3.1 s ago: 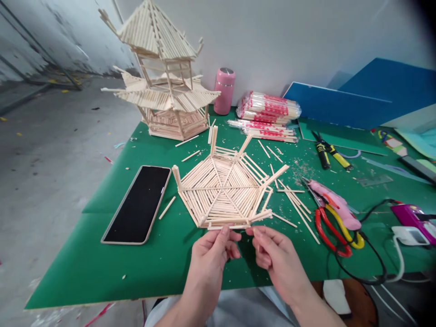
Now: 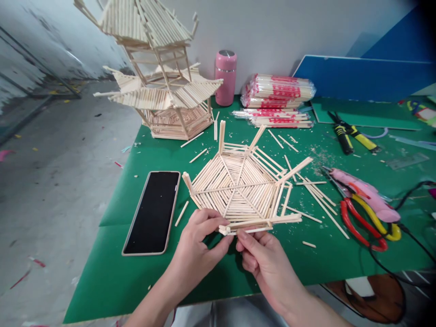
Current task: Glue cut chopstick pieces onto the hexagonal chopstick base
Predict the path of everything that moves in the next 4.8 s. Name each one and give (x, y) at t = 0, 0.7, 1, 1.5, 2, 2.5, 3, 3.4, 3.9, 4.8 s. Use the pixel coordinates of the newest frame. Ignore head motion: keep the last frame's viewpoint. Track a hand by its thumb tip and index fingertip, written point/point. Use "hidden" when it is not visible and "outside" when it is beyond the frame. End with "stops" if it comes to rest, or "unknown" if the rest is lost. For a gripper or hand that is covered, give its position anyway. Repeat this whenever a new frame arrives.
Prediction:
long cut chopstick piece: (250, 231) (251, 231) (251, 232) (253, 233) (252, 233) (252, 232) (250, 232) (250, 231) (250, 231) (239, 237)
right hand: (227, 231)/(228, 242) (227, 231)/(229, 242) (228, 232)/(229, 242) (229, 233)/(229, 242) (229, 232)/(229, 242) (260, 234)/(257, 241) (259, 226)/(261, 237) (260, 225)/(263, 239) (260, 226)/(261, 236) (230, 239)/(219, 229)

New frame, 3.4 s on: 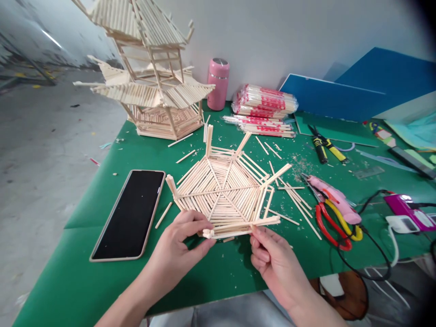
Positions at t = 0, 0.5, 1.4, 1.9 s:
long cut chopstick piece: (232, 233) (232, 233) (221, 239) hidden
left hand: (198, 237)/(202, 233) (197, 237)/(201, 232) (197, 242)/(201, 235) (197, 241)/(200, 243)
right hand: (242, 228)/(244, 241) (242, 228)/(242, 238) (212, 241)/(202, 231) (210, 235)/(202, 234)

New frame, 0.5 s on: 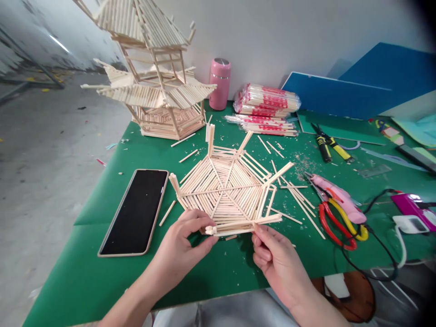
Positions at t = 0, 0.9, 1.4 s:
long cut chopstick piece: (234, 232) (223, 237) hidden
left hand: (200, 235)/(204, 230) (199, 240)/(204, 233) (200, 239)/(202, 241)
right hand: (244, 226)/(244, 236) (214, 239)/(204, 229) (212, 233)/(204, 231)

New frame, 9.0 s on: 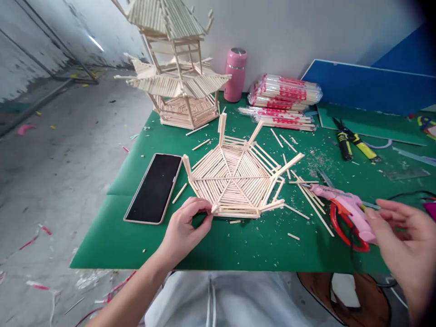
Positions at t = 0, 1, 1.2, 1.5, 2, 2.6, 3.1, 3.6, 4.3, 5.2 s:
hexagonal chopstick base with posts: (231, 179) (226, 172) (226, 173) (225, 173) (226, 174) (227, 172) (227, 170) (227, 171) (227, 173) (235, 182)
left hand: (195, 215)/(201, 214) (194, 217)/(203, 207) (193, 218)/(201, 208) (193, 216)/(202, 207) (193, 218)/(202, 207) (195, 222)/(200, 203) (197, 214)/(204, 205) (197, 216)/(204, 205) (194, 222)/(202, 204) (200, 218)/(203, 211)
right hand: (350, 213)/(357, 203) (213, 201)/(210, 203) (213, 203)/(210, 204) (214, 201)/(210, 203) (213, 201)/(209, 208) (215, 201)/(209, 209) (215, 201)/(209, 209) (215, 202)/(209, 209) (218, 190)/(212, 197) (264, 217)/(265, 201)

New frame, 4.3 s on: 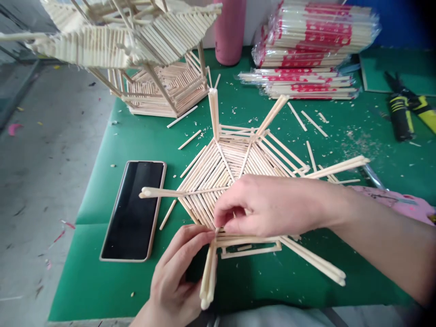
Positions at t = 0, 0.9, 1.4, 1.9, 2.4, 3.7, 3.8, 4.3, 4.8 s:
hexagonal chopstick base with posts: (236, 184) (246, 191) stops
long cut chopstick piece: (251, 253) (251, 253) (251, 253) (251, 253) (251, 253) (249, 243) (249, 241) (248, 239) (249, 235)
left hand: (194, 262)/(201, 240) (201, 257)/(204, 247) (199, 264)/(208, 258) (202, 263)/(213, 257) (203, 264)/(216, 256) (202, 265)/(210, 266) (201, 264)/(209, 265) (201, 261)/(210, 253) (174, 267)/(168, 274)
right hand: (224, 227)/(215, 238) (296, 257)/(300, 236) (268, 254)/(268, 239) (268, 254)/(266, 238) (268, 253)/(265, 238) (268, 250)/(265, 238) (267, 250)/(264, 237) (268, 250)/(266, 232) (311, 254)/(318, 233)

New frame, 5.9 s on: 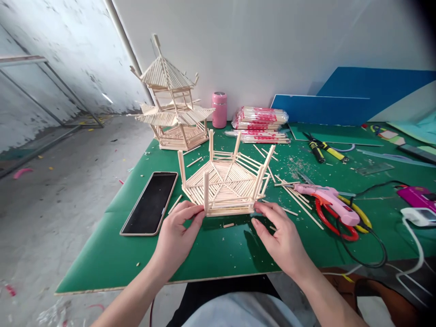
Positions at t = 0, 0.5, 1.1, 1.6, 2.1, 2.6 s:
hexagonal chopstick base with posts: (223, 183) (232, 169) (230, 156) (229, 152) stops
long cut chopstick piece: (230, 213) (233, 181) (233, 164) (230, 159) stops
short cut chopstick piece: (275, 228) (275, 228) (275, 228) (275, 228) (268, 225) (225, 202)
left hand: (190, 213)/(194, 214) (189, 182)/(191, 176) (189, 162)/(190, 156) (191, 160)/(188, 150) stops
right hand: (243, 220)/(239, 206) (245, 183)/(245, 174) (247, 161)/(246, 155) (266, 202)/(260, 199) (262, 226)/(257, 229) (221, 212)/(215, 215)

